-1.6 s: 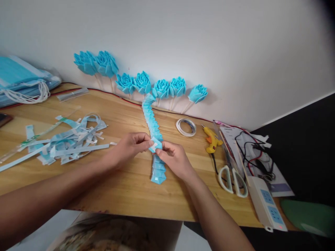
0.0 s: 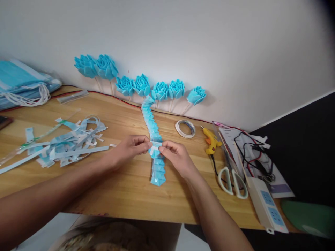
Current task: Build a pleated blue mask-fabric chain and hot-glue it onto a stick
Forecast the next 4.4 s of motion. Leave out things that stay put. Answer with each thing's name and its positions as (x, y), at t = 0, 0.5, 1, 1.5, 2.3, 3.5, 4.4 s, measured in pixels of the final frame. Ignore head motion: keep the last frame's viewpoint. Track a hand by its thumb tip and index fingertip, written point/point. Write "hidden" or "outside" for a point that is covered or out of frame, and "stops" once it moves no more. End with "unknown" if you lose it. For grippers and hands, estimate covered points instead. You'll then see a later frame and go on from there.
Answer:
folded blue mask-fabric petal: (155, 149) (157, 152) (158, 152) (156, 146) (155, 149) (157, 142) (157, 143)
left hand: (154, 144)/(147, 152) (157, 151)/(152, 157) (156, 156)/(148, 159) (154, 150)/(148, 154) (155, 147)/(150, 150) (153, 144)/(151, 149) (152, 147)/(151, 151)
right hand: (158, 147)/(160, 154) (157, 146)/(158, 152) (156, 148)/(158, 155) (164, 140)/(159, 150) (159, 146)/(158, 150) (159, 146)/(160, 151) (158, 149)/(160, 155)

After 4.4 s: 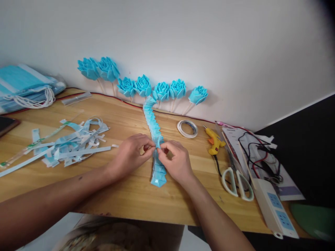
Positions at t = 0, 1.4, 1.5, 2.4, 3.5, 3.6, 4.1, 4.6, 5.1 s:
folded blue mask-fabric petal: (158, 143) (155, 144) (154, 143) (159, 143) (161, 139) (160, 140) (154, 142) (155, 145) (153, 152)
left hand: (153, 147)/(152, 151) (155, 148)/(151, 152) (154, 147)/(151, 151) (154, 147)/(154, 149) (129, 123)/(128, 128) (114, 123)/(112, 128) (123, 134)/(126, 121) (154, 143)/(151, 147) (155, 147)/(149, 153)
right hand: (160, 149)/(161, 155) (160, 151)/(161, 157) (159, 151)/(159, 156) (160, 148)/(162, 155) (165, 145)/(166, 152) (163, 145)/(165, 152) (159, 148)/(160, 154) (161, 147)/(157, 149) (157, 151)/(157, 156)

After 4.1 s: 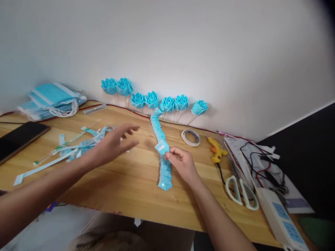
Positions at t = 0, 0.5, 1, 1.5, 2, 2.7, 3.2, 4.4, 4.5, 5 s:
folded blue mask-fabric petal: (162, 148) (163, 150) (161, 156) (164, 156) (163, 158) (162, 155) (165, 151) stops
left hand: (137, 139)/(138, 129) (162, 148)/(159, 153) (163, 152)/(157, 157) (163, 155)/(157, 160) (162, 157)/(156, 162) (162, 153)/(155, 159) (159, 143)/(154, 154) (162, 151)/(161, 153) stops

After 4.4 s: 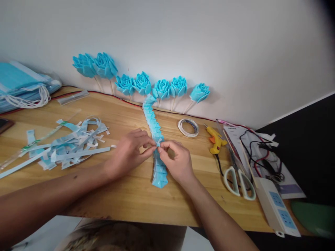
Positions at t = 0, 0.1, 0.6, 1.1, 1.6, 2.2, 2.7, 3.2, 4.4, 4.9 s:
left hand: (155, 146)/(154, 148) (155, 146)/(154, 149) (155, 146)/(154, 150) (153, 141)/(152, 146) (154, 145)/(150, 149) (155, 146)/(150, 151) (154, 144)/(150, 149) (154, 146)/(153, 152) (152, 140)/(151, 143) (154, 144)/(154, 147)
right hand: (160, 148)/(159, 152) (160, 148)/(159, 152) (161, 148)/(160, 153) (161, 148)/(161, 152) (161, 145)/(161, 151) (162, 147)/(166, 155) (160, 148)/(159, 151) (159, 148)/(157, 151) (162, 146)/(163, 152) (162, 147)/(162, 152)

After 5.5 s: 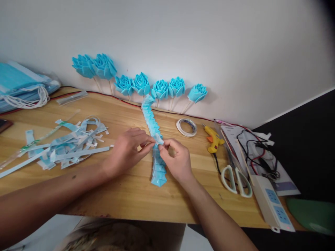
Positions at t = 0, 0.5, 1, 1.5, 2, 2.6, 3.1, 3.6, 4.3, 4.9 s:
left hand: (153, 143)/(154, 145) (156, 144)/(155, 146) (156, 145)/(155, 147) (154, 143)/(154, 148) (154, 144)/(152, 149) (150, 133)/(152, 137) (153, 144)/(149, 148) (150, 140)/(149, 144) (154, 144)/(152, 150) (153, 144)/(151, 149)
right hand: (161, 146)/(160, 151) (160, 147)/(160, 152) (160, 147)/(160, 153) (160, 147)/(160, 153) (159, 147)/(159, 153) (161, 146)/(163, 152) (159, 148)/(158, 151) (164, 144)/(162, 139) (160, 146)/(158, 151) (160, 147)/(158, 151)

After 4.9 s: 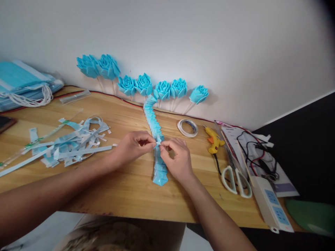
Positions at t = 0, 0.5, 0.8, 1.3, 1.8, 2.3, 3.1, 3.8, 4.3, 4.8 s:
folded blue mask-fabric petal: (159, 142) (111, 118) (50, 86) (90, 133) (119, 151) (161, 157) (157, 197) (158, 188) stops
right hand: (162, 146)/(160, 151) (163, 139)/(159, 142) (110, 132)/(109, 140) (104, 137)/(97, 132) (126, 155)/(128, 159) (172, 161)/(168, 161) (165, 196)/(162, 197) (166, 186)/(164, 189) stops

